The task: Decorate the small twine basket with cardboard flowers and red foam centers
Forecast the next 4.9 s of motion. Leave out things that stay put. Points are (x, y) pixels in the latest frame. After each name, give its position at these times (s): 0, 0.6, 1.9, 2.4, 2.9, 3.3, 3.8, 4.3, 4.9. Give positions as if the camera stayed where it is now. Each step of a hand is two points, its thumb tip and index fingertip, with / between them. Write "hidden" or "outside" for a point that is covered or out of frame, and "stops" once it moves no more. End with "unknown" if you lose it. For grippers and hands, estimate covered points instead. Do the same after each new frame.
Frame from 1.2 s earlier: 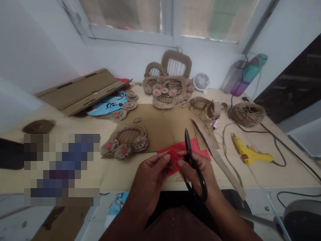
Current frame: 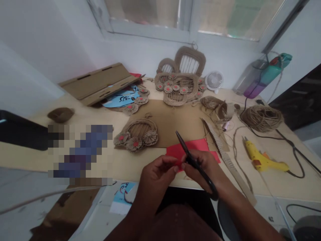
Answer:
black scissors: (195, 164) (190, 163) (185, 195) (185, 191) (185, 191) (186, 191) (188, 192) (190, 194) (191, 197)
small red foam piece: (180, 165) (170, 161) (168, 163) (170, 162) (171, 162) (171, 162) (169, 163) (168, 163) (167, 167)
left hand: (180, 166)/(179, 163) (168, 160)/(167, 162) (169, 162)/(165, 163) (172, 163)/(167, 164) (173, 161)/(168, 162) (172, 162)/(168, 165) (171, 162)/(168, 167) (168, 162)/(165, 166) (167, 166)/(165, 169)
right hand: (183, 166)/(181, 170) (178, 166)/(176, 167) (166, 194)/(164, 172) (165, 190)/(161, 182) (168, 188)/(163, 184) (169, 188)/(160, 177) (170, 192)/(167, 185) (171, 196)/(169, 191) (173, 202)/(173, 203)

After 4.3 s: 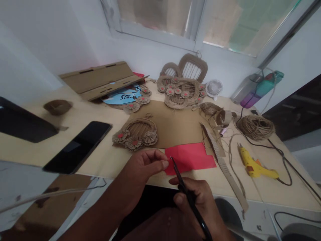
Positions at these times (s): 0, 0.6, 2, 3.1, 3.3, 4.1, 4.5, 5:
black scissors: (188, 195) (189, 198) (192, 180) (203, 190) (200, 193) (190, 197) stops
small red foam piece: (170, 163) (168, 167) (175, 171) (173, 166) (174, 167) stops
left hand: (170, 162)/(167, 166) (168, 166)/(166, 168) (176, 169)/(171, 171) (174, 166)/(170, 164) (176, 169)/(172, 166) (176, 167)/(173, 172) stops
right hand: (170, 196)/(167, 191) (172, 201)/(171, 204) (174, 172)/(174, 173) (186, 191)/(184, 179) (183, 201)/(183, 189) (175, 205)/(170, 193) (175, 198)/(168, 189) (175, 194)/(169, 189)

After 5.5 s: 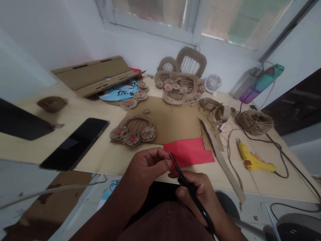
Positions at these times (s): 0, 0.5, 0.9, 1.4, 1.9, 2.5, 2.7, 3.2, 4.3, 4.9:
black scissors: (189, 189) (193, 191) (194, 168) (190, 164) (190, 167) (183, 186) (182, 185) (181, 186) (184, 186) (186, 187)
small red foam piece: (173, 163) (174, 163) (175, 164) (174, 161) (170, 161) (170, 157) stops
left hand: (174, 162)/(171, 166) (177, 162)/(174, 166) (176, 164)/(173, 163) (177, 161)/(174, 151) (170, 157)/(169, 160) stops
right hand: (173, 191)/(167, 184) (175, 188)/(172, 184) (175, 166)/(175, 163) (174, 158)/(175, 164) (174, 159)/(171, 161) (166, 190)/(163, 180) (162, 193)/(161, 178) (162, 185)/(159, 177) (168, 182)/(164, 182) (167, 185)/(166, 184)

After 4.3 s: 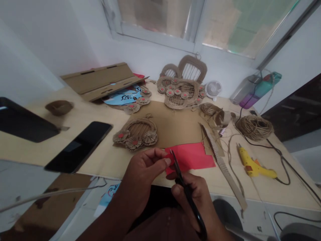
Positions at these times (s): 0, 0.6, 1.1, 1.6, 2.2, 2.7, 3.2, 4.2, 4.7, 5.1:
black scissors: (185, 190) (188, 191) (189, 191) (193, 192) (193, 194) (193, 193) (193, 192) (183, 195) stops
small red foam piece: (172, 160) (171, 160) (170, 161) (171, 164) (172, 166) (172, 167) (169, 166) (167, 161) stops
left hand: (173, 160)/(169, 164) (172, 161)/(169, 162) (172, 161)/(168, 163) (174, 165)/(169, 166) (175, 167)/(175, 169) (175, 169)/(178, 170) (170, 167)/(168, 167) (170, 164)/(167, 167) (168, 159)/(165, 164) (168, 160)/(165, 165)
right hand: (170, 186)/(165, 186) (169, 189)/(168, 188) (170, 192)/(172, 193) (174, 197)/(182, 196) (171, 194)/(170, 183) (174, 187)/(175, 188) (174, 190)/(177, 192) (167, 189)/(163, 197) (166, 190)/(162, 200) (166, 190)/(164, 200)

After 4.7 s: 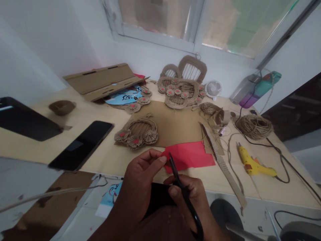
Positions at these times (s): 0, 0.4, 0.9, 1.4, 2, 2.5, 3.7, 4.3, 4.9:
black scissors: (183, 191) (183, 190) (193, 174) (189, 174) (187, 175) (188, 178) (191, 185) stops
small red foam piece: (166, 157) (167, 158) (173, 171) (172, 169) (173, 164) (169, 160) (171, 161) (171, 164) (171, 165)
left hand: (168, 156)/(165, 161) (168, 158)/(165, 163) (176, 174)/(171, 179) (175, 173)/(170, 179) (175, 165)/(172, 163) (169, 159)/(167, 161) (173, 162)/(169, 162) stops
right hand: (166, 186)/(162, 197) (166, 187)/(164, 196) (175, 170)/(174, 168) (173, 169)/(173, 171) (173, 166)/(175, 175) (177, 167)/(172, 168) (175, 186)/(179, 176) (173, 188)/(176, 173) (173, 187)/(176, 175)

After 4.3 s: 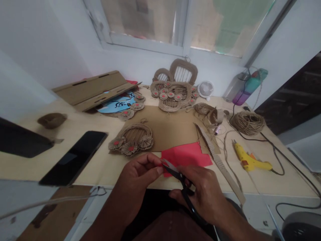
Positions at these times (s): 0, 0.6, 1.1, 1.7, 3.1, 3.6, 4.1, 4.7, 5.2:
black scissors: (187, 187) (187, 188) (189, 189) (189, 189) (190, 190) (192, 192) (187, 187) stops
right hand: (169, 192)/(173, 176) (169, 192)/(172, 179) (170, 192)/(176, 184) (172, 192)/(179, 187) (174, 189)/(182, 193) (174, 195)/(181, 191) (172, 196)/(178, 184) (170, 195)/(177, 184) (171, 194)/(180, 188)

